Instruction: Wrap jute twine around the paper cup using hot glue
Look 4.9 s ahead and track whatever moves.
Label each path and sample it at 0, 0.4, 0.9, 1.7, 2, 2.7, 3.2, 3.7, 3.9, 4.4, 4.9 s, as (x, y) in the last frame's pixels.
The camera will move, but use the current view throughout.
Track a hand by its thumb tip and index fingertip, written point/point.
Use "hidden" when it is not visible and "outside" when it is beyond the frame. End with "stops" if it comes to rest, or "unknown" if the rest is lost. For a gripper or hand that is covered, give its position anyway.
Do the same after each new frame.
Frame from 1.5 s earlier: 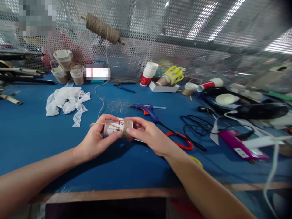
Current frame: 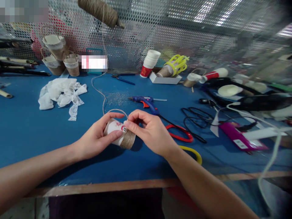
left hand: (123, 131)/(123, 119) (123, 133)/(124, 120) (122, 136)/(126, 122) (122, 135)/(124, 116) (122, 141)/(125, 114) (121, 130)/(122, 111) (120, 131)/(123, 114) (121, 130)/(124, 114) (120, 131)/(124, 115) (120, 133)/(125, 116) (122, 135)/(125, 115)
right hand: (125, 121)/(129, 125) (126, 120)/(130, 124) (126, 118)/(131, 124) (127, 117)/(130, 126) (128, 116)/(130, 124) (128, 120)/(131, 126) stops

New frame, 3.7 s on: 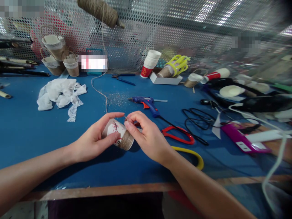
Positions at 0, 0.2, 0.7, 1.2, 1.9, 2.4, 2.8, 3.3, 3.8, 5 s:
twine-wrapped paper cup: (120, 134) (120, 135) (119, 135) (119, 133) (119, 132) (118, 134) (117, 134) (117, 134) (117, 133) (117, 127)
blue hot glue gun: (147, 102) (147, 102) (147, 102) (147, 102) (147, 102) (147, 102) (147, 102) (147, 102) (147, 102) (159, 94)
left hand: (120, 132)/(123, 115) (120, 132)/(124, 116) (120, 135)/(124, 117) (121, 137)/(125, 116) (120, 132)/(124, 117) (121, 133)/(123, 117) (121, 132)/(122, 118) (122, 135)/(124, 119) (121, 137)/(123, 121) (116, 134)/(112, 129)
right hand: (127, 122)/(130, 128) (127, 123)/(130, 128) (126, 122)/(129, 128) (127, 122)/(129, 126) (127, 123)/(128, 127) (125, 123)/(126, 126) (124, 124)/(126, 127) (124, 126)/(125, 129) (123, 125)/(122, 127) (149, 106)/(150, 105)

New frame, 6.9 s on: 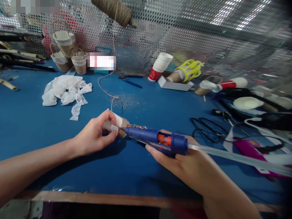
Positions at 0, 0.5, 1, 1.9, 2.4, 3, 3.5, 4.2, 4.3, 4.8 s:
blue hot glue gun: (160, 141) (160, 139) (162, 136) (162, 134) (162, 133) (161, 130) (162, 131) (160, 140) (161, 138) (160, 129)
left hand: (116, 132)/(114, 126) (116, 133)/(114, 126) (115, 134)/(114, 128) (115, 134)/(114, 128) (115, 135)/(114, 129) (115, 135)/(114, 131) (114, 135)/(115, 131) (115, 134)/(115, 129) (115, 134)/(114, 129) (114, 135)/(115, 132)

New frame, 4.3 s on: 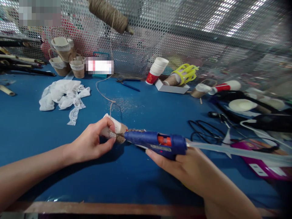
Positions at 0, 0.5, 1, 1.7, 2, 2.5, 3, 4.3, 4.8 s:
blue hot glue gun: (158, 142) (158, 133) (159, 136) (160, 141) (159, 140) (157, 131) (159, 135) (154, 121) (152, 111)
jute twine strand: (107, 99) (108, 99) (107, 99) (107, 99) (107, 99) (107, 99) (106, 99) (102, 97) (98, 96)
right hand: (150, 151)/(149, 157) (151, 141)/(151, 149) unknown

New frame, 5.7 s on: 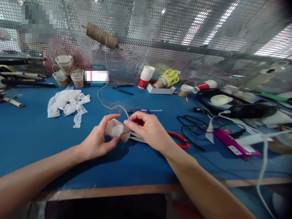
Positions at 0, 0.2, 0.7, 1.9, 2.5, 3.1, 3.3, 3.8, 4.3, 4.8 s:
twine-wrapped paper cup: (118, 130) (119, 133) (121, 136) (121, 138) (120, 137) (120, 138) (120, 137) (119, 135) stops
left hand: (117, 137)/(119, 116) (119, 140)/(121, 119) (118, 145)/(122, 124) (120, 144)/(124, 125) (119, 132)/(123, 126) (118, 134)/(122, 124) (119, 135)/(123, 124) (124, 137)/(122, 125) (122, 135)/(119, 124) (120, 137)/(118, 130)
right hand: (123, 121)/(128, 126) (127, 118)/(132, 123) (126, 121)/(132, 127) (124, 124)/(129, 130) (126, 124)/(129, 130) (124, 125)/(125, 131) (124, 125)/(126, 131) (124, 126)/(126, 131) (123, 127)/(125, 133) (129, 119)/(128, 123)

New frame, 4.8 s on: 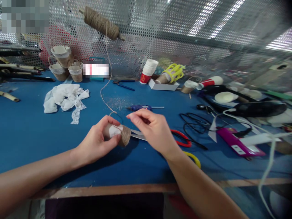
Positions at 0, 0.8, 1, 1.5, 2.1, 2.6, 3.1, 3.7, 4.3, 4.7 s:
twine-wrapped paper cup: (118, 134) (118, 129) (117, 128) stops
blue hot glue gun: (144, 108) (149, 101) (159, 106) (154, 127) (153, 131) (154, 132) (154, 127) (155, 127) (155, 127) (153, 124)
left hand: (120, 135)/(118, 127) (116, 134)/(113, 128) (116, 133)/(113, 127) (115, 129)/(112, 124) (116, 129)/(112, 124) (116, 130)/(112, 124) (115, 132)/(112, 126) stops
right hand: (130, 116)/(129, 120) (150, 113)/(152, 107) (148, 115)/(149, 118) (145, 136)/(156, 145) (145, 137)/(143, 139) (144, 138)/(145, 141) (145, 136)/(156, 146) (147, 136)/(156, 146) (148, 136)/(156, 145) (145, 131)/(159, 143)

